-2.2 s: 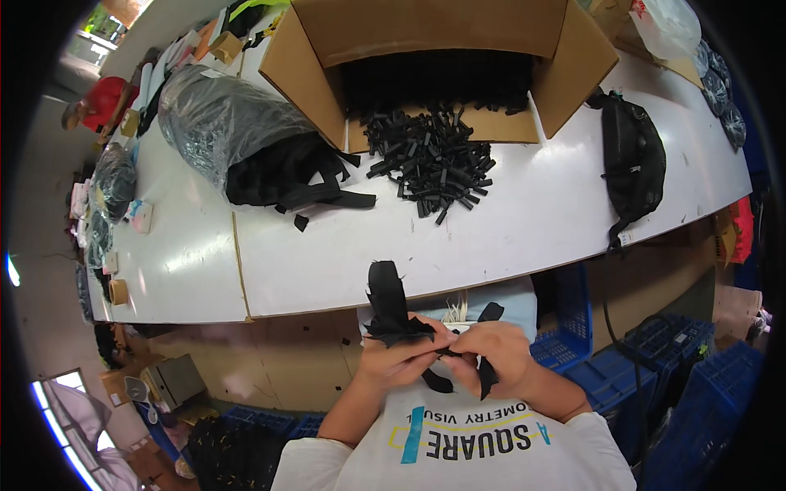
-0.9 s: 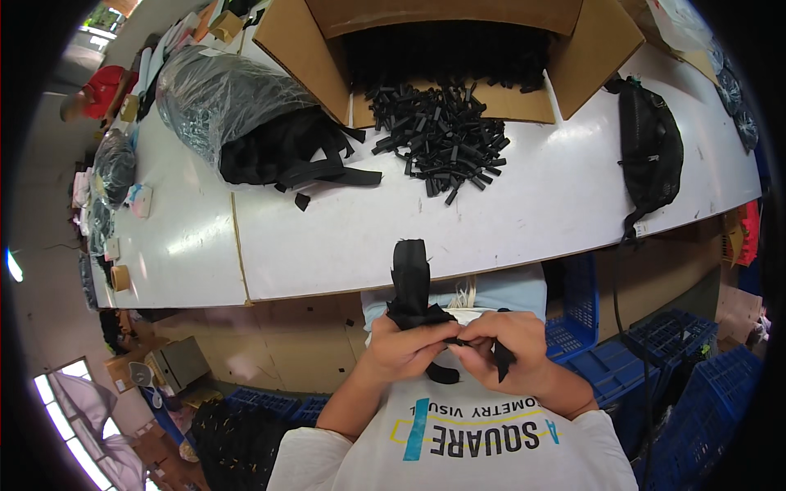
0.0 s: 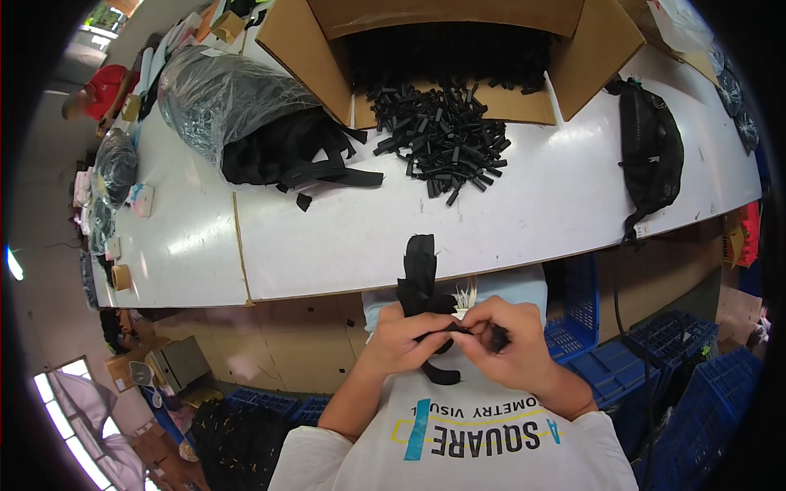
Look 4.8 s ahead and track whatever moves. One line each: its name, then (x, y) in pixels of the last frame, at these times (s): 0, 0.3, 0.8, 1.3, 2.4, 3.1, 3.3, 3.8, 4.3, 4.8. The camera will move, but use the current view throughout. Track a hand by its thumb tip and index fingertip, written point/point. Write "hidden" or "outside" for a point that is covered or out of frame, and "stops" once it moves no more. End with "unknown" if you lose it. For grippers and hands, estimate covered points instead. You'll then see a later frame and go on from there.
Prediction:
bundle of black fabric strips: (421, 296) (421, 291) (421, 294) (438, 290) (436, 288) (422, 294) (412, 283) (374, 287) (346, 280) (359, 271)
small bunch of black strips with sliders: (497, 338) (500, 337) (491, 334) (535, 330) (574, 292) (489, 305) (493, 303) (476, 240) (518, 212) (495, 174)
left hand: (447, 333)/(454, 319) (447, 338)/(450, 322) (457, 339)/(452, 329) (470, 332)/(472, 320) (445, 336)/(450, 333) (464, 326)/(456, 319) (455, 316)/(453, 311) (424, 303)/(422, 297) (396, 303)/(392, 305) (403, 295)/(391, 309)
right hand: (455, 337)/(467, 328) (459, 328)/(466, 325) (467, 327)/(474, 318) (517, 312)/(497, 304) (541, 278)/(556, 270) (457, 311)/(470, 333) (456, 303)/(462, 326) (450, 245)/(462, 234) (460, 197)/(462, 183) (484, 179)/(492, 170)

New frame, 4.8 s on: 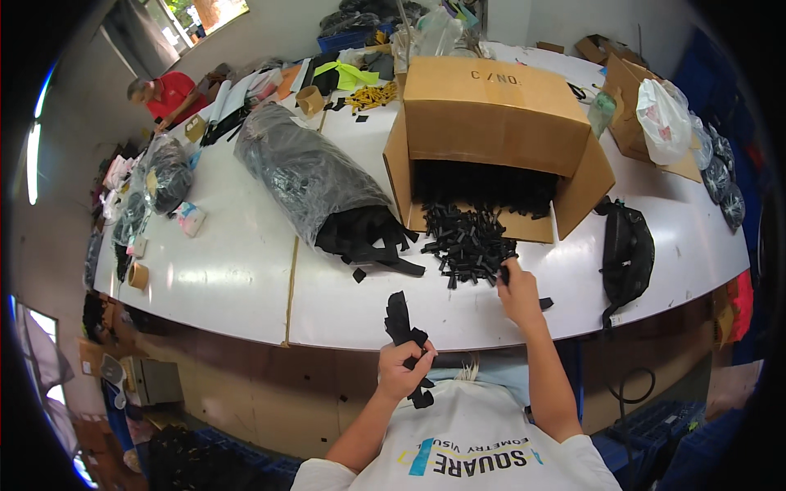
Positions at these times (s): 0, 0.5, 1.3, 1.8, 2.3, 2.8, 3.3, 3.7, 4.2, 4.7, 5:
bundle of black fabric strips: (402, 331) (438, 322) (424, 328) (425, 337) (427, 345) (427, 348) (424, 348) (425, 350) (426, 356) (434, 366) (440, 369)
small bunch of black strips with sliders: (505, 277) (548, 324) (534, 350) (532, 355) (519, 355) (518, 369) (524, 365) (521, 362) (517, 365) (510, 377) (499, 385)
small black zipper pull: (506, 259) (540, 311) (506, 357) (523, 347) (511, 346) (484, 374) (485, 375) (481, 367) (480, 366) hidden hidden
left hand: (432, 353)/(420, 363) (467, 352)/(463, 354) (460, 354)/(459, 350) (455, 364)/(457, 358) (460, 370)/(466, 362) (462, 376)/(466, 369) (460, 372)/(463, 365) (465, 370)/(469, 362) (465, 371)/(470, 365) (462, 373)/(472, 368) (460, 373)/(469, 371)
right hand: (497, 280)/(503, 274) (529, 328)/(523, 326) (506, 356)/(508, 354) (503, 357)/(497, 359) (491, 364)/(487, 360) (485, 377)/(485, 369) (491, 377)/(490, 369) (493, 363)/(485, 361) (489, 364)/(485, 358) (481, 368)/(483, 360) (479, 371)/(482, 363)

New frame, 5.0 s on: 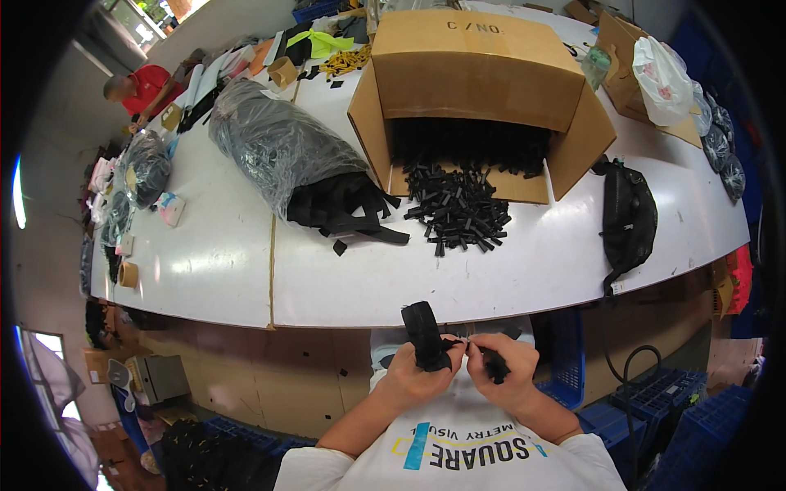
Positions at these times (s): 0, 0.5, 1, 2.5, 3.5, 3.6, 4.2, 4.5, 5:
bundle of black fabric strips: (429, 347) (423, 345) (415, 332) (399, 336) (391, 342) (393, 343) (397, 351) (395, 351) (405, 361)
small bunch of black strips with sliders: (494, 365) (493, 361) (491, 363) (506, 367) (501, 403) (500, 406) (492, 406) (496, 404) (475, 403)
left hand: (451, 351)/(460, 349) (451, 350)/(460, 349) (457, 349)/(460, 344) (442, 353)/(449, 349) (446, 376)/(450, 370) (445, 377)/(451, 370) (442, 375)/(455, 371) (441, 375)/(454, 369) (437, 370)/(450, 367)
right hand: (472, 349)/(474, 341) (468, 350)/(471, 344) (468, 349)/(470, 338) (476, 380)/(472, 348) (460, 385)/(461, 372) (461, 385)/(462, 374) (471, 390)/(469, 369) (465, 385)/(466, 366) (470, 385)/(466, 363)

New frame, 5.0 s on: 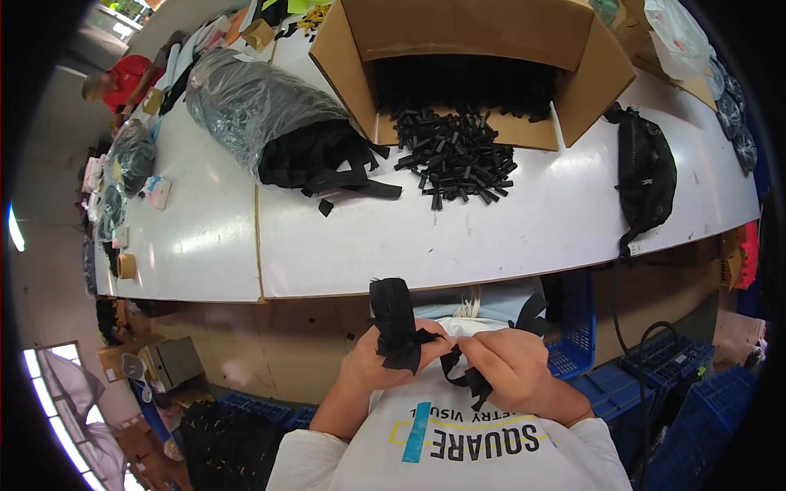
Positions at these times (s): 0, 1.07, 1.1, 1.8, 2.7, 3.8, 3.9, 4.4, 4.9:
bundle of black fabric strips: (398, 336) (408, 309) (408, 310) (406, 316) (403, 319) (391, 337) (391, 336) (388, 346) (381, 347)
small bunch of black strips with sliders: (479, 385) (494, 369) (494, 369) (500, 363) (495, 359) (504, 370) (504, 371) (499, 368) (492, 358)
left hand: (435, 344)/(449, 343) (443, 348)/(450, 341) (442, 348)/(449, 341) (439, 346)/(449, 344) (443, 347)/(450, 347) (425, 357)/(451, 351) (427, 358)/(452, 352) (442, 358)/(450, 348) (435, 350)/(449, 345)
right hand: (474, 363)/(467, 339) (456, 361)/(464, 349) (456, 361)/(464, 349) (457, 362)/(465, 349) (455, 365)/(465, 351) (464, 359)/(460, 349) (464, 359)/(460, 348) (461, 361)/(459, 346) (456, 357)/(454, 340)

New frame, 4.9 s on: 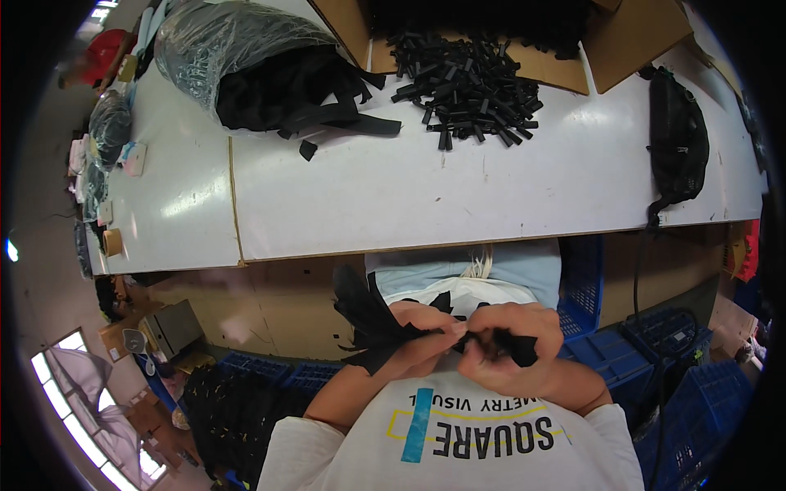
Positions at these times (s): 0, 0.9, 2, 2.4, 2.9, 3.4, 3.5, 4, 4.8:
bundle of black fabric strips: (376, 327) (375, 315) (405, 289) (400, 292) (395, 307) (394, 306) (396, 303) (414, 289) (430, 279)
small bunch of black strips with sliders: (516, 347) (522, 348) (513, 355) (515, 354) (509, 364) (510, 363) (516, 360) (514, 349) (519, 311)
left hand: (443, 329)/(461, 327) (443, 325)/(455, 320) (431, 319)/(455, 315) (447, 326)/(464, 314) (451, 335)/(463, 315) (453, 331)/(463, 312) (452, 328)/(465, 312) (445, 323)/(458, 314) (460, 322)/(465, 309)
right hand: (470, 341)/(469, 324) (466, 344)/(469, 327) (459, 339)/(468, 326) (462, 340)/(471, 327) (461, 337)/(473, 325) (461, 336)/(472, 324) (462, 336)/(473, 324) (460, 338)/(472, 325) (469, 317)/(479, 308)

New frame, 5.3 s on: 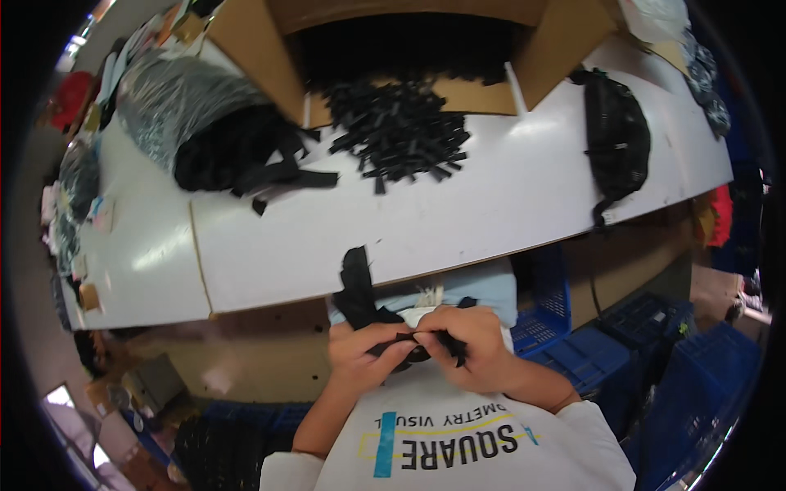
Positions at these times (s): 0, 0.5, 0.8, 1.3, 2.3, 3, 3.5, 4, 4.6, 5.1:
bundle of black fabric strips: (359, 304) (390, 305) (375, 302) (377, 305) (367, 309) (281, 312) (271, 302) (325, 293) (326, 304) (326, 308)
small bunch of black strips with sliders: (453, 347) (496, 338) (524, 293) (510, 303) (467, 332) (450, 207) (437, 173) (478, 294) (486, 307) (461, 303)
small black zipper pull: hidden hidden hidden hidden hidden hidden (403, 156) (404, 284) (431, 297) (403, 321)
left hand: (413, 340)/(406, 327) (432, 345)/(432, 330) (423, 341)/(425, 327) (415, 344)/(420, 341) (417, 341)/(410, 337) (331, 309)/(323, 303) (320, 295)/(311, 286) (384, 312)/(385, 302) (389, 327)/(384, 320) (385, 314)/(390, 307)
right hand: (423, 335)/(426, 329) (465, 325)/(458, 326) (498, 281)/(473, 279) (479, 288)/(475, 284) (425, 329)/(428, 337) (379, 181)/(375, 169) (409, 154)/(409, 149) (431, 299)/(421, 289) (432, 314)/(439, 298) (410, 316)/(418, 300)

